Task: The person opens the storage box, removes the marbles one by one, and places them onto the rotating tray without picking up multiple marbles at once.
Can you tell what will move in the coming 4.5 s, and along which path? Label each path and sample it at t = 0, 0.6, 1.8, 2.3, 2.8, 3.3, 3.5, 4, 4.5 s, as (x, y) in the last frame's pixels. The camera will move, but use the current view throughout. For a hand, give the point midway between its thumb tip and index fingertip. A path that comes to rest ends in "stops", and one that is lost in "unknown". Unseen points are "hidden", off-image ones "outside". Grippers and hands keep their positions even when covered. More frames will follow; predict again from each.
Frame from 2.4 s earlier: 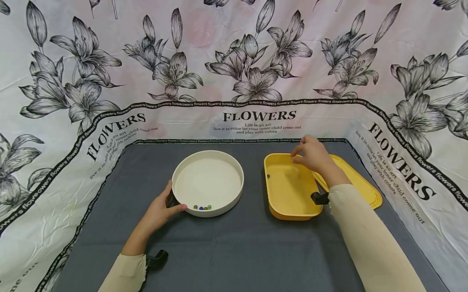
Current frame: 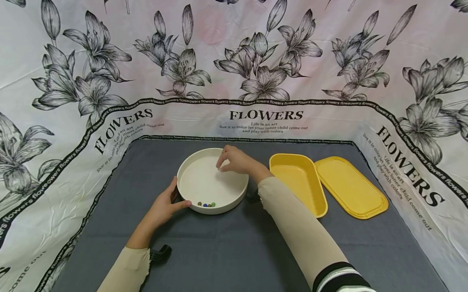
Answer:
brownish glass marble: (219, 169) (214, 175) (207, 196) stops
blue glass marble: (284, 180) (284, 180) (284, 180) (284, 180) (284, 180) (274, 180) (275, 176) (279, 168) (284, 159)
right hand: (223, 169) (218, 176) (267, 161) (278, 166) (279, 173) (277, 179) (276, 178) (278, 178) (282, 173)

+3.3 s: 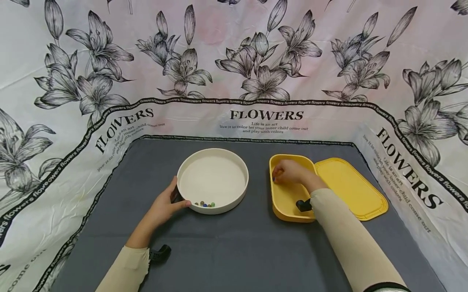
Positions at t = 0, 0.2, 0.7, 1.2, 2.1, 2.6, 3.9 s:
blue glass marble: (274, 178) (275, 177) (278, 173) (281, 169) (273, 163) (268, 159) (228, 154)
right hand: (278, 179) (277, 178) (278, 178) (282, 173) (283, 161) (269, 161) (228, 158)

